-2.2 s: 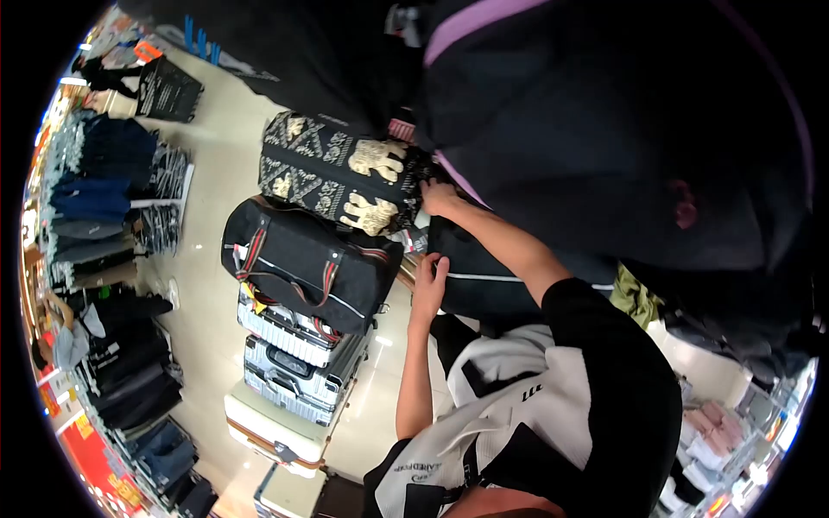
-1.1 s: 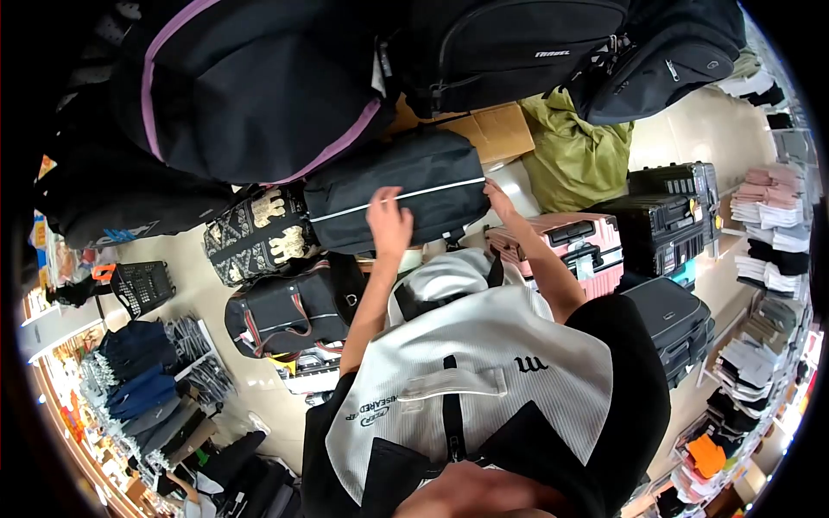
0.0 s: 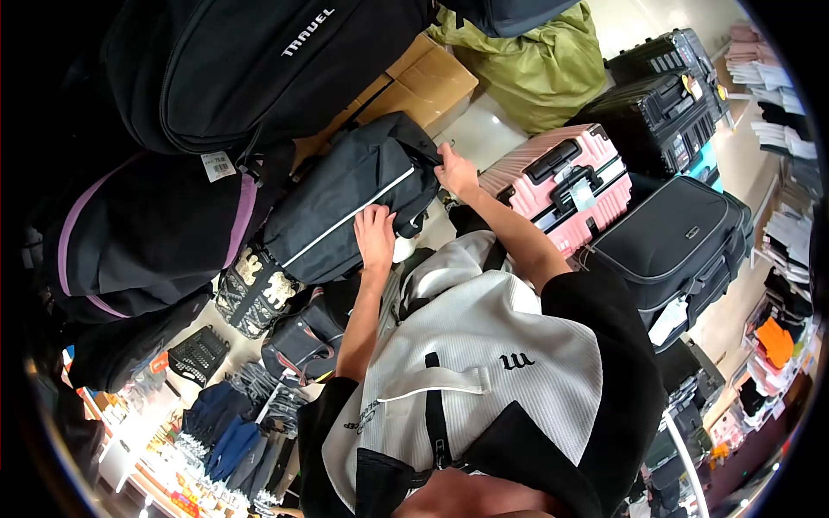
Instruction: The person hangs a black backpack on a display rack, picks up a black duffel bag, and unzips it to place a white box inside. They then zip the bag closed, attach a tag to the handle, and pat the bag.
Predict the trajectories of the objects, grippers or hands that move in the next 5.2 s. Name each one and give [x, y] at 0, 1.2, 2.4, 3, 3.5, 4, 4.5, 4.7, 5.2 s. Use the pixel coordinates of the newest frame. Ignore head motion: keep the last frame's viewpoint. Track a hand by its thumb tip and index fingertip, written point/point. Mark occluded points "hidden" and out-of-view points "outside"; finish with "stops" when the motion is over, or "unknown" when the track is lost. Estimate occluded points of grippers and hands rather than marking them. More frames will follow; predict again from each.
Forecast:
black duffel bag with white stripe: [352, 201] [340, 212] [339, 209] [335, 201] [336, 208] [328, 219] [335, 216] [329, 221] [326, 224]
left hand: [392, 214]/[387, 211] [388, 220]/[382, 218] [380, 210]/[372, 210] [371, 175]/[362, 179] [375, 179]/[365, 184] [319, 256]/[319, 252] [360, 268]/[345, 264] [345, 259]/[343, 265] [343, 264]/[333, 269]
right hand: [441, 167]/[442, 153] [408, 153]/[413, 148] [411, 152]/[409, 149] [415, 201]/[408, 190] [405, 241]/[397, 230] [376, 193]/[375, 192] [372, 182]/[369, 190] [361, 187]/[359, 200] [325, 171]/[321, 173]

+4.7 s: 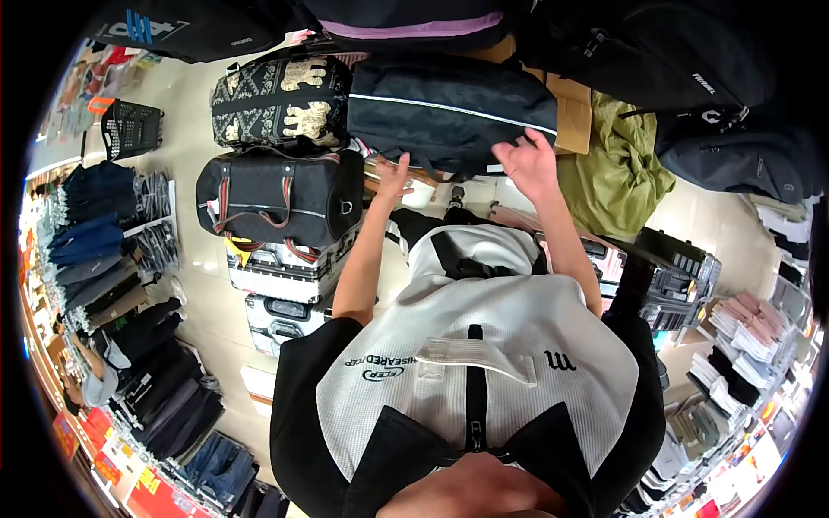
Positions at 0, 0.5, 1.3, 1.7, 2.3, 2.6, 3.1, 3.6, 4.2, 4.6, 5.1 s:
black duffel bag with white stripe: [449, 117] [440, 115] [444, 118] [448, 120] [448, 129] [445, 129] [447, 131] stops
left hand: [409, 156]/[386, 159] [389, 158]/[372, 154] [383, 157]/[371, 152] [378, 161]/[369, 163] [375, 170]/[366, 169] [374, 174]/[374, 173] [361, 160]/[367, 164] [375, 168]/[371, 166] [376, 168]/[371, 171] [373, 178]/[383, 171] [362, 186]/[371, 168]
right hand: [532, 128]/[513, 133] [525, 90]/[512, 86] [511, 146]/[500, 155] [515, 180]/[532, 159] [372, 185]/[368, 178] [378, 169]/[373, 172] [372, 173]/[382, 167] [376, 168]/[374, 168] [376, 172]/[369, 174] [378, 171]/[372, 168] [403, 182]/[405, 185]

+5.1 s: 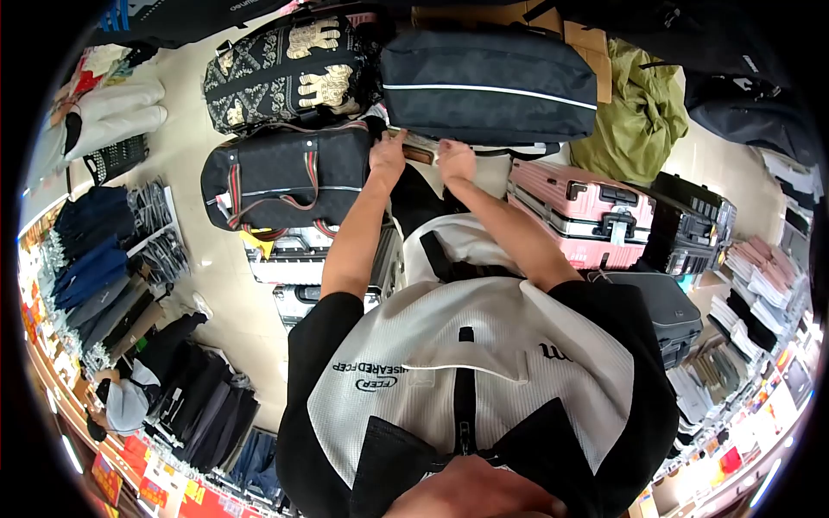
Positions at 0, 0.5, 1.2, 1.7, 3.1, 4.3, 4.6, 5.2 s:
left hand: [396, 151]/[403, 131] [404, 151]/[404, 133] [474, 173]/[470, 151] [474, 161]/[474, 166] [468, 167]/[468, 151] [475, 166]/[472, 147] [468, 147]/[457, 133] [441, 169]/[446, 147]
right hand: [441, 142]/[442, 145] [504, 151]/[504, 149] [506, 153]/[511, 150] [480, 180]/[479, 177] [525, 150]/[528, 154] [501, 174]/[502, 153] [501, 185]/[496, 166] [538, 176]/[540, 157]

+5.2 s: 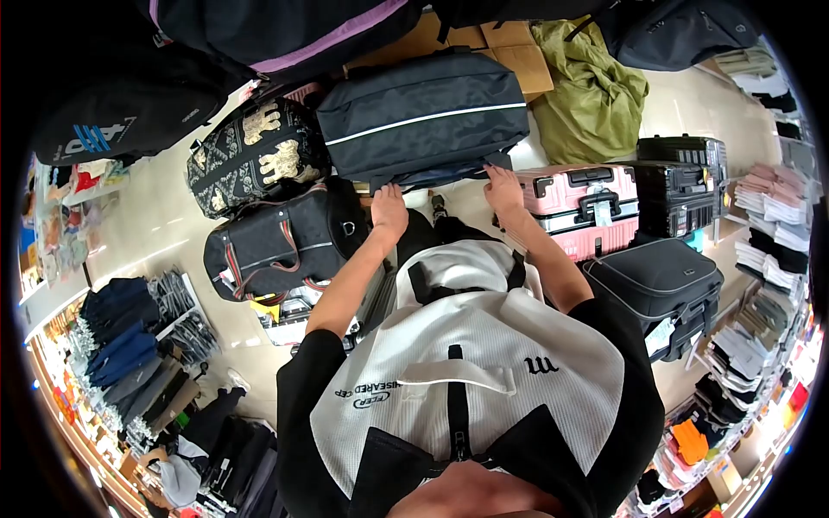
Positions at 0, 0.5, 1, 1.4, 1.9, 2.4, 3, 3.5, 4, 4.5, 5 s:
left hand: [398, 206]/[397, 185] [393, 200]/[390, 183] [397, 202]/[389, 185] [408, 213]/[405, 192] [400, 194]/[388, 183] [427, 200]/[416, 191] [482, 183]/[479, 176] [471, 186]/[472, 178] [462, 185]/[464, 188] [459, 188]/[457, 193] [418, 192]/[408, 193]
right hand: [490, 184]/[486, 165] [493, 177]/[490, 160] [525, 159]/[518, 157] [509, 145]/[514, 146] [508, 162]/[511, 163] [503, 169]/[507, 169] [502, 173]/[504, 172] [504, 174]/[504, 173] [476, 191]/[476, 188] [476, 198]/[474, 192] [483, 180]/[476, 184]

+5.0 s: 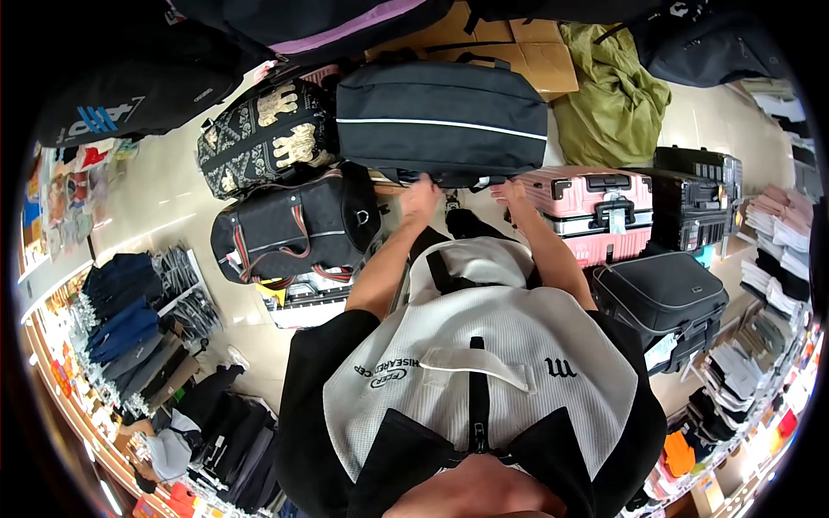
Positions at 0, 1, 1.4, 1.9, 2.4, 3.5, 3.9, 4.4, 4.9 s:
black duffel bag with white stripe: [440, 122] [437, 95] [440, 90] [438, 87] [439, 90] [444, 103] [446, 102] [445, 103] [444, 90]
left hand: [435, 185]/[426, 185] [370, 140]/[362, 144] [370, 133]/[360, 140] [354, 122]/[344, 132] [417, 210]/[421, 204] [390, 182]/[383, 169] [386, 161]/[381, 151] [390, 161]/[383, 160] [383, 148]/[380, 151]
right hand: [501, 177]/[494, 181] [512, 135]/[505, 140] [516, 123]/[510, 126] [520, 106]/[510, 106] [513, 116]/[498, 116] [516, 176]/[509, 180] [521, 170]/[514, 169] [500, 166]/[496, 167] [458, 132]/[451, 135]

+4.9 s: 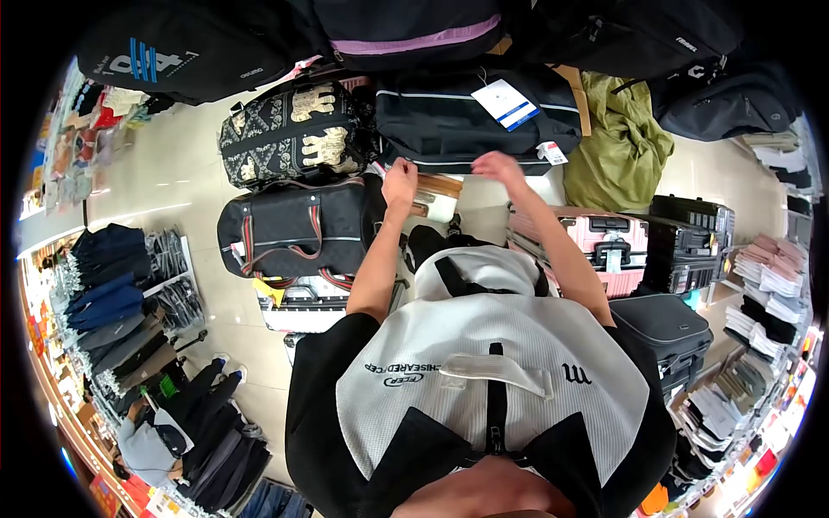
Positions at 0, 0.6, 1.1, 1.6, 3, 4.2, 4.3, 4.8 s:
left hand: [411, 164]/[407, 167] [430, 198]/[428, 195] [415, 176]/[395, 169] [395, 157]/[390, 154] [448, 129]/[456, 98] [448, 137]/[456, 107] [448, 138]/[455, 106] [457, 148]/[455, 111]
right hand: [487, 160]/[479, 162] [427, 186]/[422, 196] [436, 192]/[442, 196] [542, 190]/[541, 195] [543, 162]/[546, 152] [473, 193]/[472, 188] [468, 181]/[468, 180] [439, 177]/[438, 171]

